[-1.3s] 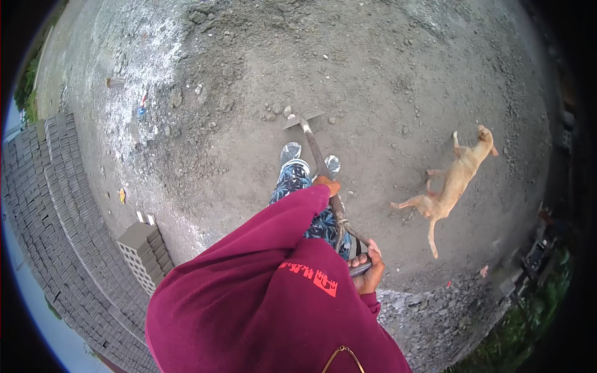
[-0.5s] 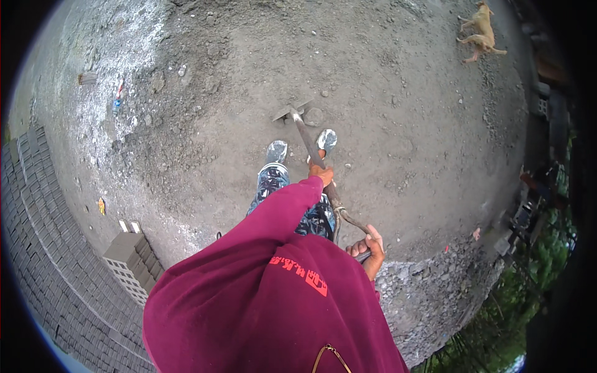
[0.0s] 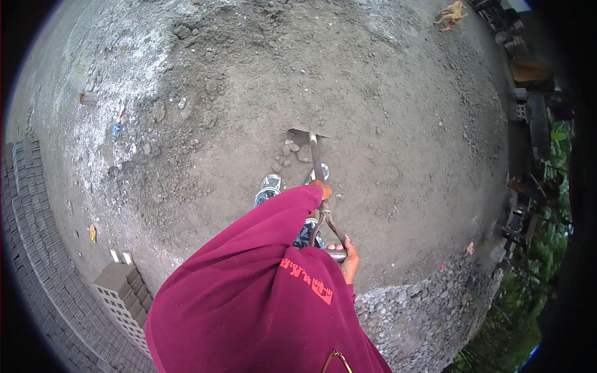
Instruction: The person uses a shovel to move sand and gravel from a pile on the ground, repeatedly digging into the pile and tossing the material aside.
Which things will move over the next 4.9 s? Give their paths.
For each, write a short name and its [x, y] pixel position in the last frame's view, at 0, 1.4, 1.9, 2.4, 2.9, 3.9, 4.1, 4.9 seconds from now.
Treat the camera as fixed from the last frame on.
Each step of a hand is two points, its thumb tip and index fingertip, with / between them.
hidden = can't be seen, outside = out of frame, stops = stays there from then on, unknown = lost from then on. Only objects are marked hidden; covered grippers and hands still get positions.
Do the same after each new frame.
metal shovel with D-handle: [318, 175] [369, 137] [376, 93] outside outside outside outside [336, 36]
large rounded gray rock: hidden hidden hidden hidden hidden outside outside [245, 179]
left hand: [328, 189]/[317, 184] [350, 131]/[352, 137] [352, 97]/[353, 100] outside outside outside [317, 21]/[320, 27] [366, 64]/[366, 66]
right hand: [349, 240]/[347, 236] [422, 149]/[416, 134] [448, 103]/[445, 93] outside outside outside outside [374, 39]/[372, 52]

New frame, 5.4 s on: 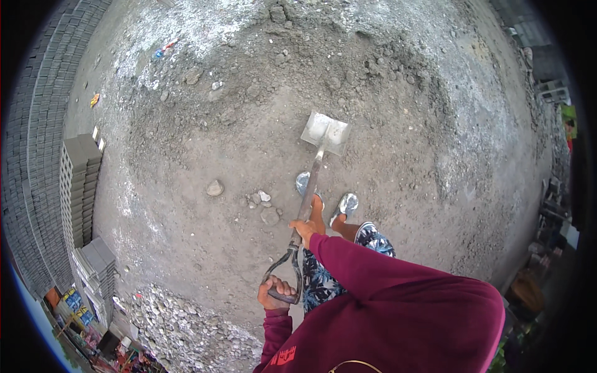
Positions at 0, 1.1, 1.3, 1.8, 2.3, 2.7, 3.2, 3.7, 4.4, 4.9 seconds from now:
metal shovel with D-handle: [311, 185] [332, 67] [335, 61] [324, 91] [326, 97] [314, 115] [296, 216] [477, 320] [399, 253] [308, 144]
left hand: [267, 281]/[277, 281] [299, 103]/[307, 104] [310, 101]/[319, 102] [276, 141]/[293, 149] [277, 171]/[289, 176] [236, 232]/[250, 238] [176, 290]/[192, 299] [475, 325]/[469, 320] [365, 309]/[362, 309] [270, 234]/[282, 236]
right hand: [292, 221]/[301, 217] [317, 81]/[317, 85] [321, 80]/[322, 84] [309, 107]/[312, 112] [321, 87]/[323, 90] [304, 114]/[308, 117] [282, 210]/[283, 211] [478, 306]/[475, 305] [378, 230]/[373, 229] [295, 145]/[303, 148]

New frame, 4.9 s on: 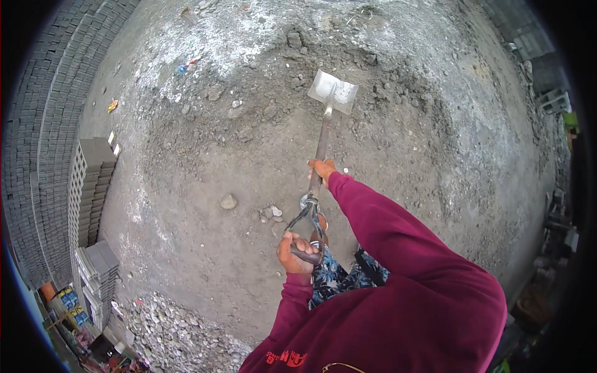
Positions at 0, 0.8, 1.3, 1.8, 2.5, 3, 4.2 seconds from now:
metal shovel with D-handle: [320, 159] [287, 70] [287, 87] [295, 110] [312, 111] [302, 194] [450, 277]
left hand: [285, 235]/[295, 237] [250, 79]/[256, 80] [261, 111]/[268, 114] [252, 161]/[267, 170] [265, 197]/[278, 200] [219, 297]/[233, 303] [472, 275]/[465, 278]
right hand: [308, 161]/[314, 164] [280, 87]/[280, 88] [282, 97]/[283, 99] [284, 121]/[292, 127] [309, 99]/[313, 100] [297, 180]/[299, 183] [433, 260]/[427, 260]

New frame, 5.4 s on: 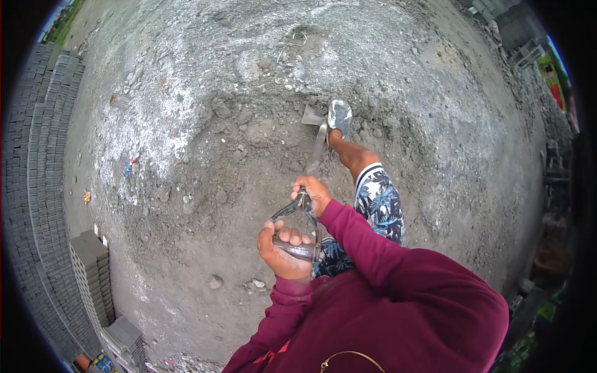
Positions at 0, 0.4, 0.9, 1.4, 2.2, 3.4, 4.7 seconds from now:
metal shovel with D-handle: [312, 170] [304, 198] [289, 184] [307, 185] [288, 231] [454, 370] [302, 301]
left hand: [267, 228]/[277, 228] [268, 265]/[275, 265] [247, 234]/[260, 235] [267, 260]/[281, 266] [235, 320]/[246, 323] outside [285, 372]/[296, 372]
right hand: [294, 181]/[295, 182] [292, 218]/[292, 221] [278, 193]/[279, 195] [304, 170]/[310, 174] [286, 211]/[291, 212] [457, 351]/[454, 350] [297, 319]/[304, 318]

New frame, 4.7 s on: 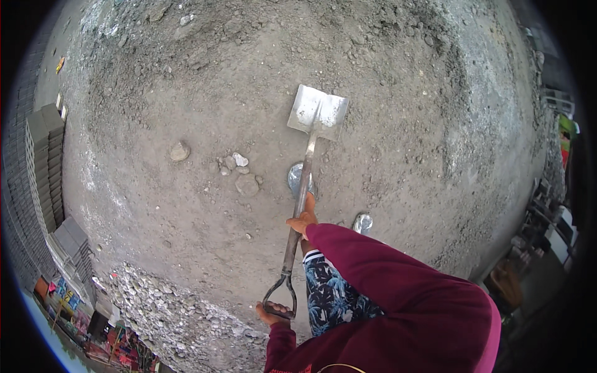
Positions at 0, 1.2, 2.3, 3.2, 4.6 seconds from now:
metal shovel with D-handle: [303, 191] [323, 128] [335, 84] [353, 129] [441, 272]
left hand: [255, 304]/[271, 306] [258, 229]/[280, 233] [278, 196]/[295, 198] [242, 280]/[262, 283] [476, 304]/[466, 309]
right hand: [289, 219]/[297, 219] [295, 179]/[296, 187] [330, 68]/[331, 74] [349, 96]/[350, 103] [417, 242]/[410, 241]

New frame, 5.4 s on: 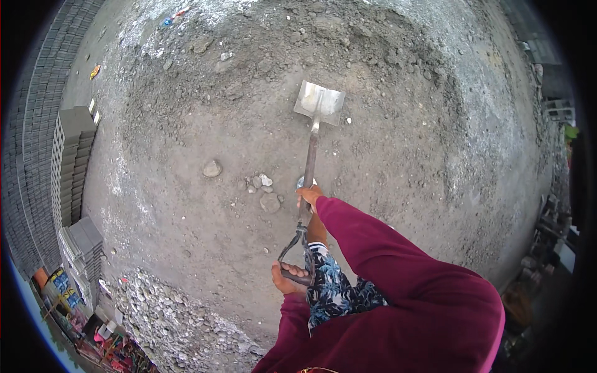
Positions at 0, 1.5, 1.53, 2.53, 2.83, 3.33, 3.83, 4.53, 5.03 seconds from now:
metal shovel with D-handle: [308, 179] [302, 84] [302, 84] [330, 179] [374, 223] [490, 323] [461, 279] [452, 149] [452, 47]
left hand: [272, 264]/[285, 268] [249, 163]/[264, 169] [250, 164]/[264, 170] [227, 290]/[245, 299] [239, 304]/[252, 313] [497, 327]/[494, 322] [488, 291]/[483, 294] [443, 243]/[450, 239] [456, 49]/[461, 56]
right hand: [295, 190]/[299, 192] [300, 76]/[304, 83] [299, 76]/[304, 83] [329, 153]/[330, 157] [373, 212]/[369, 213] [490, 303]/[487, 303] [443, 261]/[438, 260] [421, 152]/[420, 155] [425, 54]/[423, 56]

